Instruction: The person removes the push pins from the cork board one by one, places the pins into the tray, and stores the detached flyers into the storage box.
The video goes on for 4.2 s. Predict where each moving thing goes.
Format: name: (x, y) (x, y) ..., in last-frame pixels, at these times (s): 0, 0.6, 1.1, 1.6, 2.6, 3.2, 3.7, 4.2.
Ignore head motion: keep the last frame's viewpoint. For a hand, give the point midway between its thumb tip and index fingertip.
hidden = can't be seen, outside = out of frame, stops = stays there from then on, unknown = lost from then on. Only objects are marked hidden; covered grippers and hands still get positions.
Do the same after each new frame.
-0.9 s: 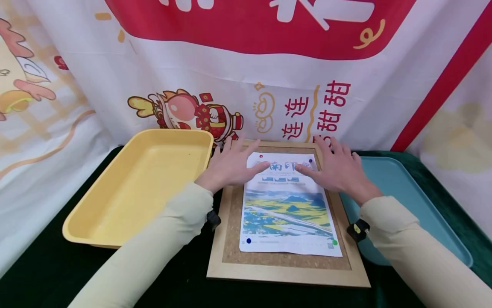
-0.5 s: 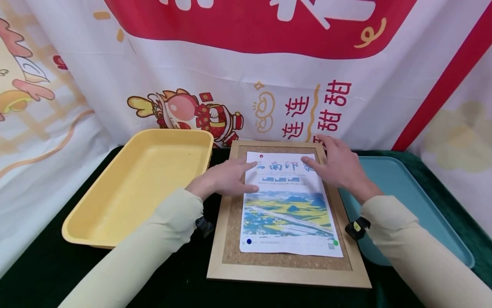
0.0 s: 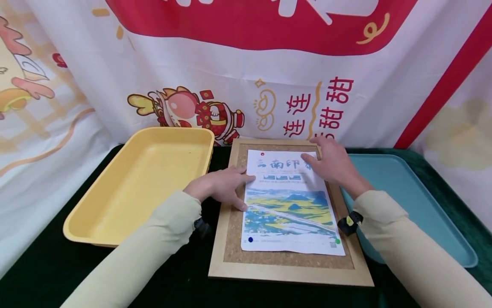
right hand: (301, 147) (288, 147) (274, 153) (265, 153) (261, 153) stops

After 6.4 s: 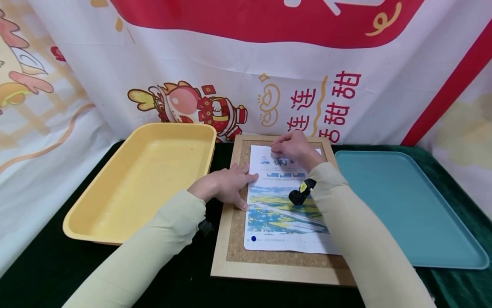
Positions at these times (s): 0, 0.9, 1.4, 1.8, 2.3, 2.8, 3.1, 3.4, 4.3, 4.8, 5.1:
red push pin: (272, 148) (304, 144) (322, 144) (330, 146) (344, 146) (350, 153) (351, 158) stops
right hand: (268, 147) (299, 143) (317, 142) (326, 143) (341, 141) (347, 149) (348, 153) stops

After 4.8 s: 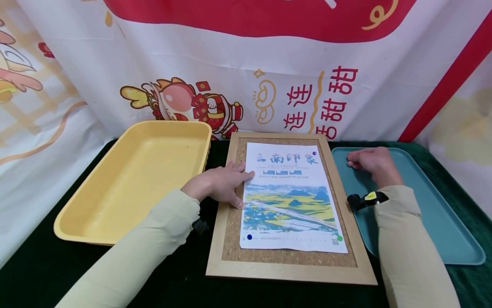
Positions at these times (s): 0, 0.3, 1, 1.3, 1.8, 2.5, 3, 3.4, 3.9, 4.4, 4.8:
right hand: (345, 154) (345, 153) (344, 156) (344, 155) (338, 143) (318, 143) (311, 148) (310, 150) stops

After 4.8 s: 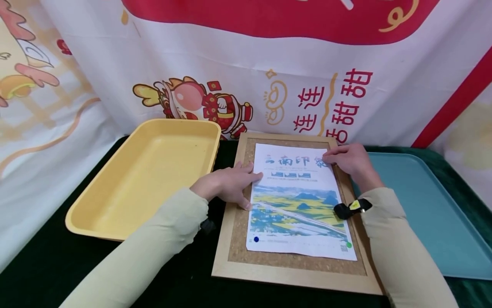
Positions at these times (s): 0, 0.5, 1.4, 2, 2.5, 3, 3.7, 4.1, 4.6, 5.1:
purple push pin: (324, 157) (327, 154) (348, 152) (361, 157) (364, 165) stops
right hand: (320, 156) (322, 153) (344, 147) (356, 153) (364, 161) stops

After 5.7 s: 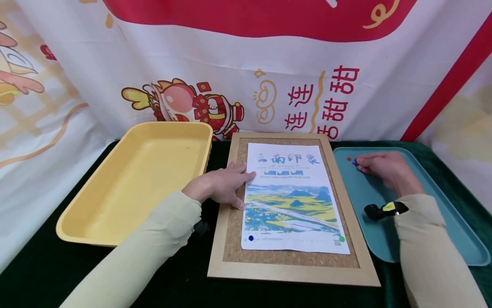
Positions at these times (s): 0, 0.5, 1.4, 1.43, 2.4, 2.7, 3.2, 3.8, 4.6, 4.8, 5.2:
right hand: (353, 157) (352, 158) (342, 147) (342, 146) (339, 146) (335, 149) (327, 151) (303, 158) (278, 177) (273, 184) (260, 202)

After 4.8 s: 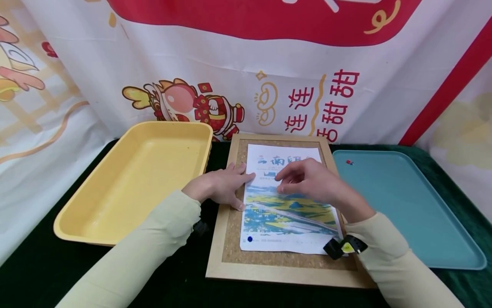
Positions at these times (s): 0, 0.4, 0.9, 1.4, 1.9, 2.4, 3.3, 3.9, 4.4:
dark blue push pin: (250, 239) (250, 239) (250, 239) (250, 239) (248, 239) (249, 239) (249, 240) (250, 235) (265, 200)
right hand: (273, 185) (259, 203) (249, 221) (246, 234) (245, 240) (247, 239) (250, 239) (251, 232) (262, 201)

